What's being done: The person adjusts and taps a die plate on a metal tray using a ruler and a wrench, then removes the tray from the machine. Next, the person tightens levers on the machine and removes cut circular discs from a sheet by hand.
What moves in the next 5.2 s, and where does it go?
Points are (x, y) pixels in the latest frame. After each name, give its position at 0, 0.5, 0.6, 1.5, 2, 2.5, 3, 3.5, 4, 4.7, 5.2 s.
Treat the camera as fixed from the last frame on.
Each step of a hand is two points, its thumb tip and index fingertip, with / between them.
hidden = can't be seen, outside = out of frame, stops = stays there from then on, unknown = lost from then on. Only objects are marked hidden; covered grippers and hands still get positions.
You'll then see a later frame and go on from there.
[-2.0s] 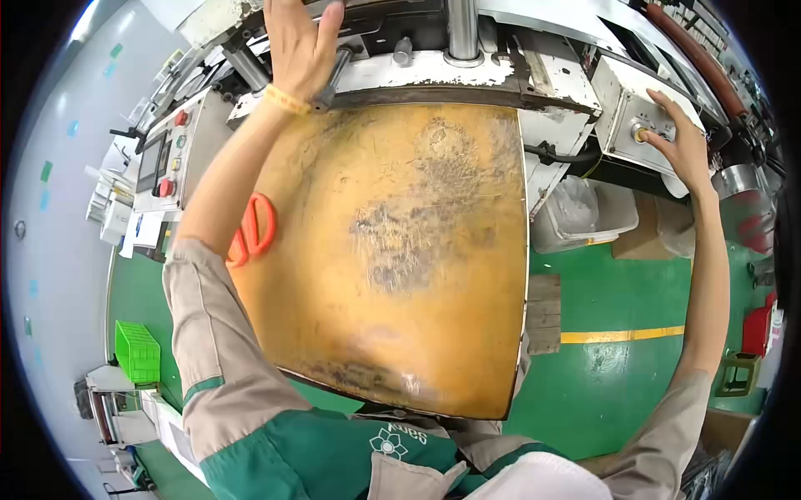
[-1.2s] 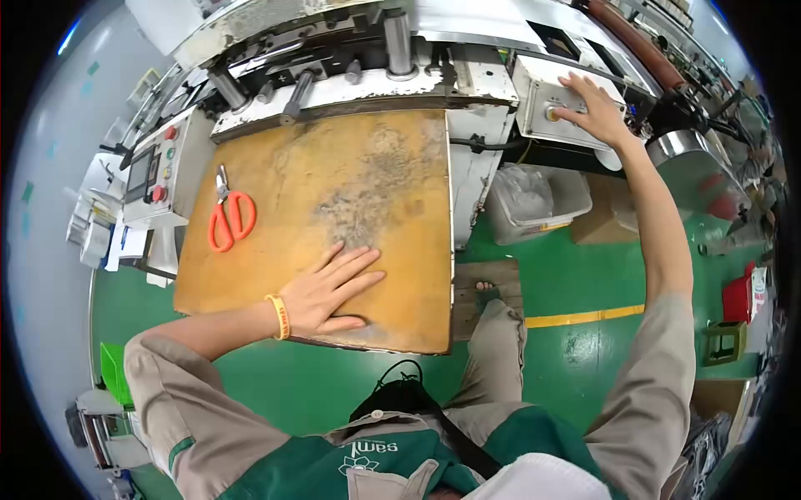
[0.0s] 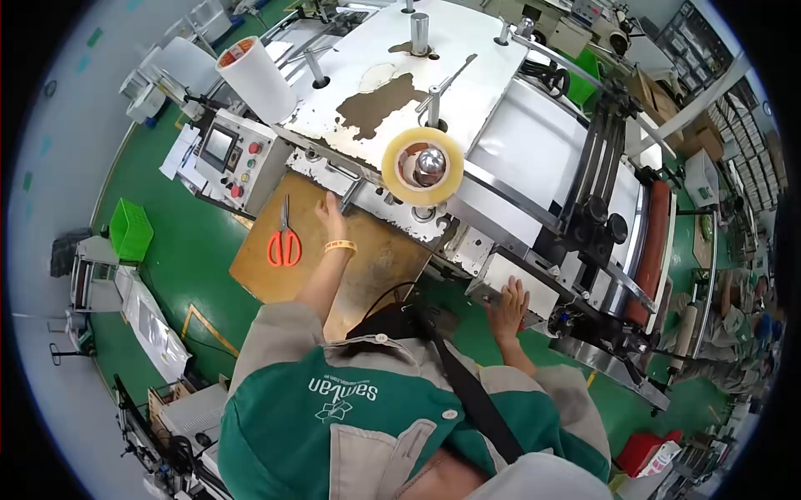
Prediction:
steel T-handle lever: (434, 91) (434, 91) (434, 91) (436, 100) (437, 108) (436, 102) (435, 97) (435, 102) (434, 95) (430, 105) (443, 104)
steel T-handle lever: (309, 55) (309, 55) (309, 55) (309, 55) (309, 55) (303, 70) (306, 55) (303, 61) (305, 61) (309, 70) (311, 57)
left hand: (328, 194)/(320, 202) (316, 226)/(311, 232) (319, 196)/(316, 204) (343, 127)/(354, 136) (323, 94)/(298, 99) (310, 50)/(311, 57) (299, 46)/(299, 40) (300, 63)/(308, 49) (313, 31)/(317, 49) (319, 57)/(315, 61) (321, 61)/(318, 62)
right hand: (489, 305)/(504, 287) (500, 265)/(506, 251) (501, 201)/(500, 184) (432, 106)/(441, 94) (421, 87)/(431, 99) (429, 92)/(433, 86) (420, 80)/(427, 88) (441, 63)/(444, 63) (436, 112)/(441, 98) (415, 100)/(434, 100) (449, 50)/(444, 50)

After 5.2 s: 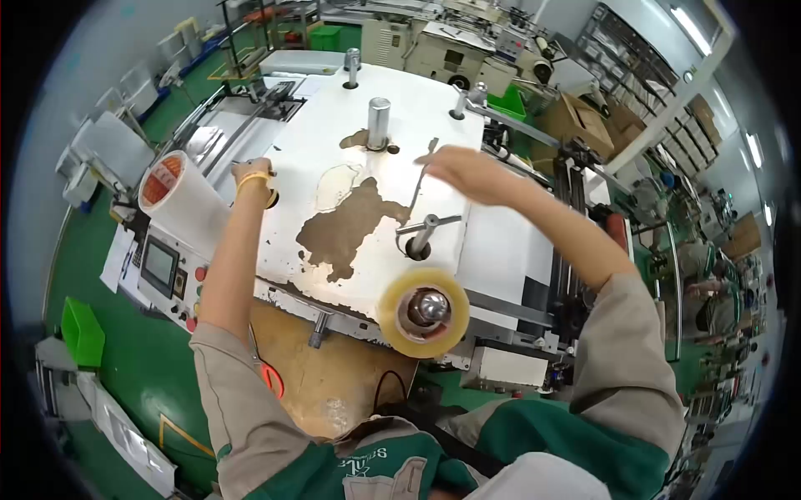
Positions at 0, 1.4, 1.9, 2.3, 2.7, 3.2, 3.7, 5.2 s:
steel T-handle lever: (252, 166) (241, 169) (236, 168) (243, 167) (248, 166) (250, 166) (250, 166) (254, 185)
steel T-handle lever: (462, 97) (464, 94) (465, 100) hidden hidden hidden hidden (429, 170)
left hand: (265, 171)/(260, 171) (254, 167)/(251, 159) (253, 168)/(250, 160) (262, 166)/(253, 161) (264, 164)/(254, 161) (262, 167)/(253, 159) (262, 163)/(252, 158) (268, 209)/(249, 214)
right hand: (439, 169)/(426, 163) (461, 81)/(468, 86) (457, 84)/(455, 80) (369, 59)/(354, 55) (340, 52)/(346, 47) (345, 53)/(346, 57) (356, 49)/(359, 44) (446, 263)/(430, 234)

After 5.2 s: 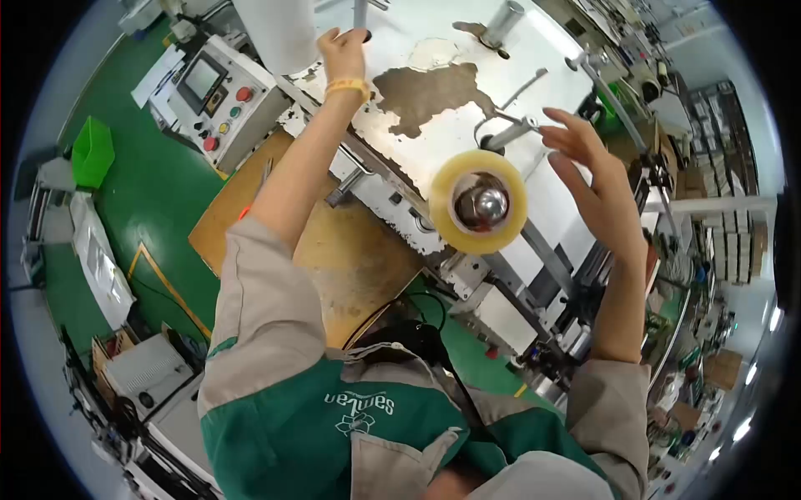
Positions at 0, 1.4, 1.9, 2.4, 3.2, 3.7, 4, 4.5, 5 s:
left hand: (366, 31)/(337, 34) (323, 460)/(335, 461) (190, 384)/(192, 380) (133, 382)/(128, 371) (90, 360)/(74, 356) (311, 62)/(313, 51) (337, 41)/(340, 34) (336, 47)/(339, 43) (336, 48)/(342, 44)
right hand: (554, 152)/(549, 117) (368, 481)/(372, 475) (259, 419)/(261, 413) (210, 451)/(212, 457) (202, 383)/(181, 391) (315, 335)/(331, 338) (319, 337)/(333, 338) stops

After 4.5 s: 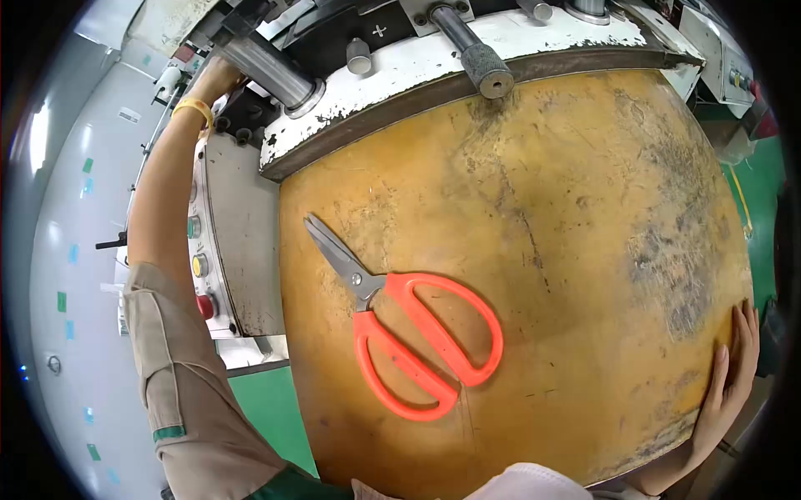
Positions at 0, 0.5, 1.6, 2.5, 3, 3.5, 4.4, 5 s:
left hand: (245, 65)/(246, 64) (244, 58)/(244, 52) (260, 51)/(256, 40) (252, 53)/(257, 39) (254, 52)/(252, 53) (253, 55)/(259, 48) (240, 74)/(245, 69) (232, 77)/(238, 72)
right hand: (731, 346)/(741, 310) (733, 344)/(743, 310) (732, 346)/(743, 309) (734, 351)/(742, 315) (729, 351)/(740, 314) (731, 350)/(742, 318) (738, 83)/(726, 82) unknown

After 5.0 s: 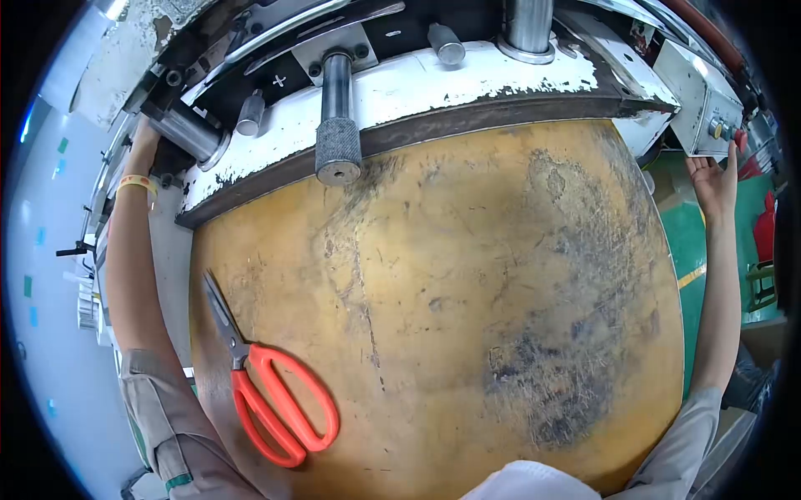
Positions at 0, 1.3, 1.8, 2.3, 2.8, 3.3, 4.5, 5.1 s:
left hand: (167, 111)/(174, 102) (170, 86)/(180, 79) unknown
right hand: (726, 139)/(704, 137) (740, 185)/(717, 184) (571, 481)/(571, 468) (684, 433)/(679, 426) unknown

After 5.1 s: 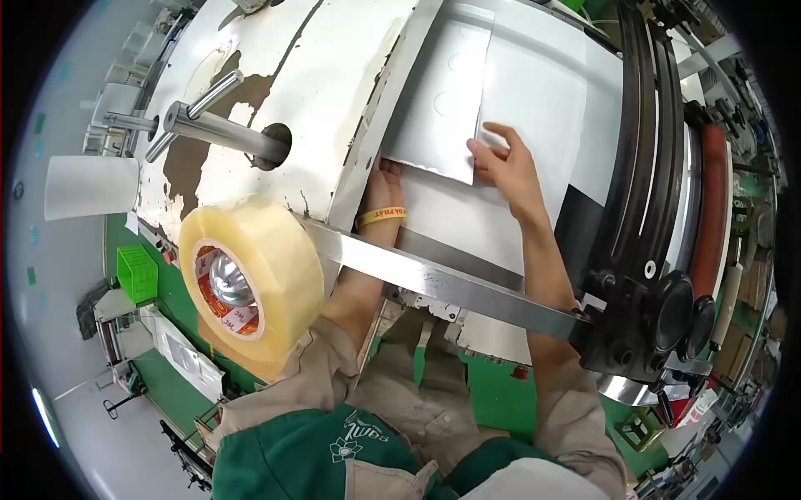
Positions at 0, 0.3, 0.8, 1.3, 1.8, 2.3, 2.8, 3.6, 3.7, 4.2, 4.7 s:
silver die-cut sheet: (443, 97) (440, 97) (439, 96) (451, 100) (453, 100) (451, 97) (455, 86) (444, 96) (444, 96) (458, 102) (455, 99)
silver circular disc: (448, 102) (448, 102) (448, 102) (476, 113) (477, 114) (444, 117) (424, 127) (446, 184) (428, 195) hidden hidden
silver circular disc: hidden hidden hidden (419, 125) (419, 125) (419, 125) (419, 130) (445, 188) (426, 199) hidden hidden
left hand: (376, 140)/(374, 135) (374, 130)/(369, 124) (389, 131)/(381, 128) (415, 131)/(411, 134) (415, 133)/(413, 135) (410, 135)/(402, 135) (413, 145)/(409, 134) (443, 182)/(443, 183) (426, 199)/(424, 200) (290, 331)/(291, 331) (319, 334)/(317, 326)
right hand: (471, 142)/(482, 133) (451, 101)/(464, 77) (449, 101)/(454, 78) (473, 116)/(505, 101) (476, 118)/(482, 109) (449, 114)/(453, 100) (421, 126)/(425, 113) (453, 172)/(454, 166) (440, 176)/(439, 170) (499, 71)/(524, 73) (497, 63)/(496, 51)

